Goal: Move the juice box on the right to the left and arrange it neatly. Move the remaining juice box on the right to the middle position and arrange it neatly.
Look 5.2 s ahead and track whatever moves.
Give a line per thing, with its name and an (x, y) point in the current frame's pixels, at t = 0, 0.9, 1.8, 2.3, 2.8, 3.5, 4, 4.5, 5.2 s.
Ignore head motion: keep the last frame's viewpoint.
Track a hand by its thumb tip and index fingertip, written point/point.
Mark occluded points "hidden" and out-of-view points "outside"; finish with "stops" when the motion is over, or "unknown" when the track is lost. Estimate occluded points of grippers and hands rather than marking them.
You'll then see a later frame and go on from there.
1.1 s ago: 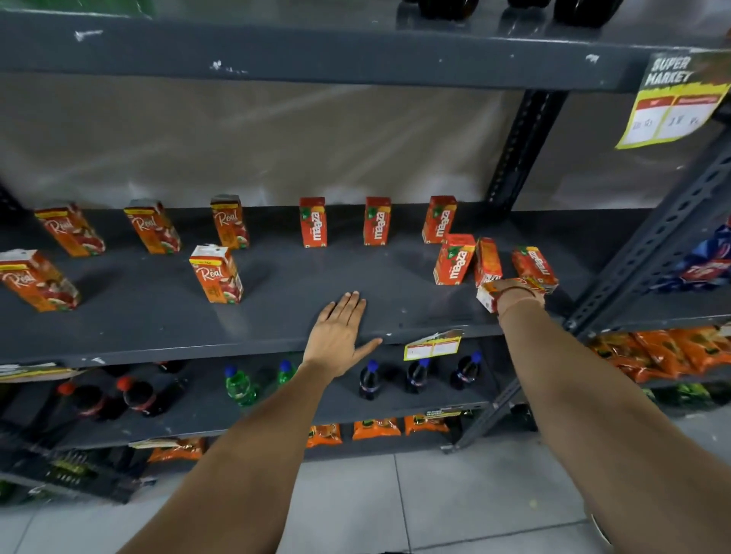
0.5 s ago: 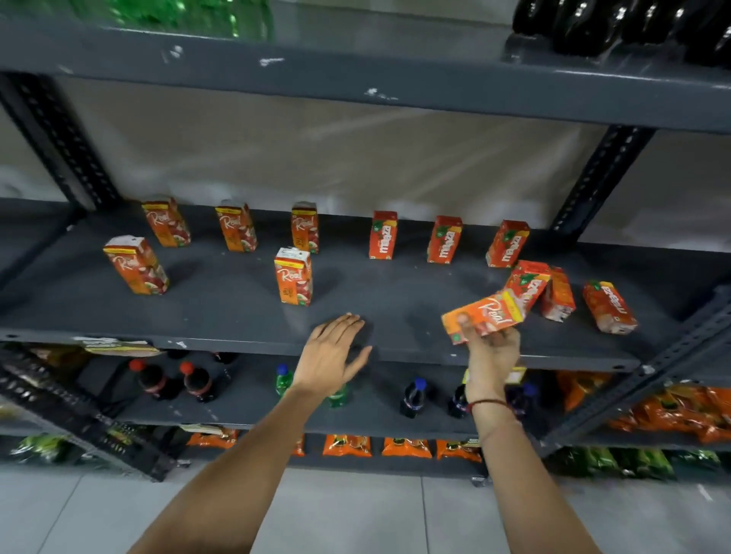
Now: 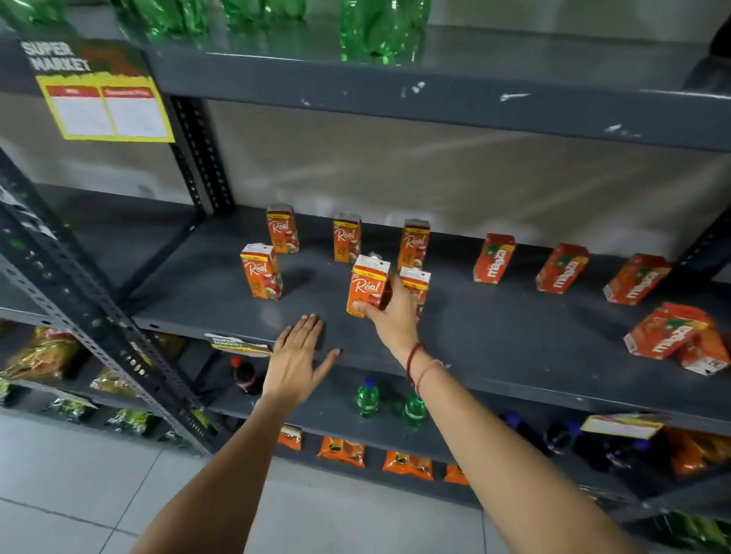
orange Real juice box: (368, 287) (346, 287) stops
red Maaza juice box: (705, 352) (705, 352) (711, 335) outside (622, 322) (605, 322) stops
red Maaza juice box: outside outside outside outside outside outside outside outside (529, 314)
left hand: (338, 344)/(318, 327) (392, 366)/(382, 343) (587, 397)/(551, 356) (583, 396)/(550, 358) (575, 396)/(552, 355) (575, 396)/(551, 354) (576, 396)/(551, 354) (578, 396)/(551, 353) (533, 389)/(504, 355)
right hand: (352, 303)/(373, 278) (426, 354)/(425, 338) (687, 344)/(707, 354) (727, 373)/(724, 366) (596, 344)/(606, 323) (648, 358)/(654, 351) unknown

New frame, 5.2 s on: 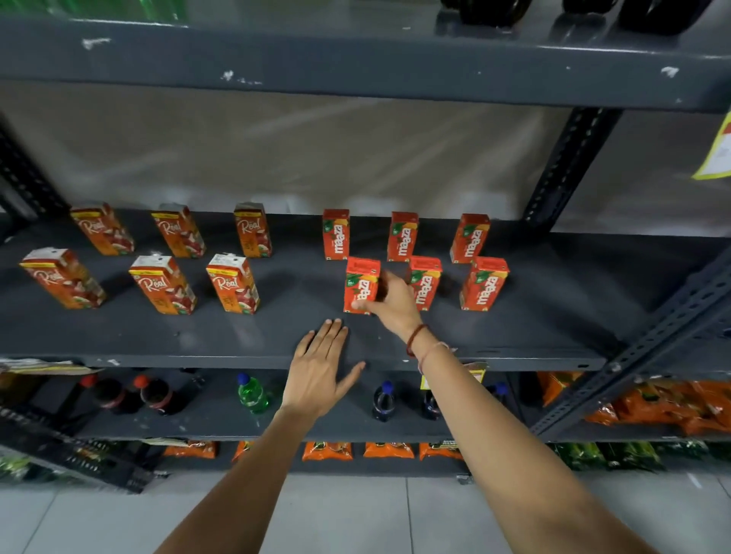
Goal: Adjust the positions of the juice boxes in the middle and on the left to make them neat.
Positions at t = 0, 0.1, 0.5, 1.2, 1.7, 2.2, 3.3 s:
red Maaza juice box: (361, 286) (351, 287) (349, 287) (338, 281) stops
left hand: (360, 360)/(342, 330) (359, 358)/(342, 329) (347, 320)/(319, 288) (345, 310)/(336, 283) (343, 311)/(331, 282) (166, 324)/(149, 323) (175, 312)/(170, 290)
right hand: (351, 306)/(364, 281) (342, 304)/(357, 279) (406, 314)/(420, 309) (399, 312)/(410, 284) (400, 315)/(415, 287) (264, 335)/(281, 306) (232, 314)/(249, 287)

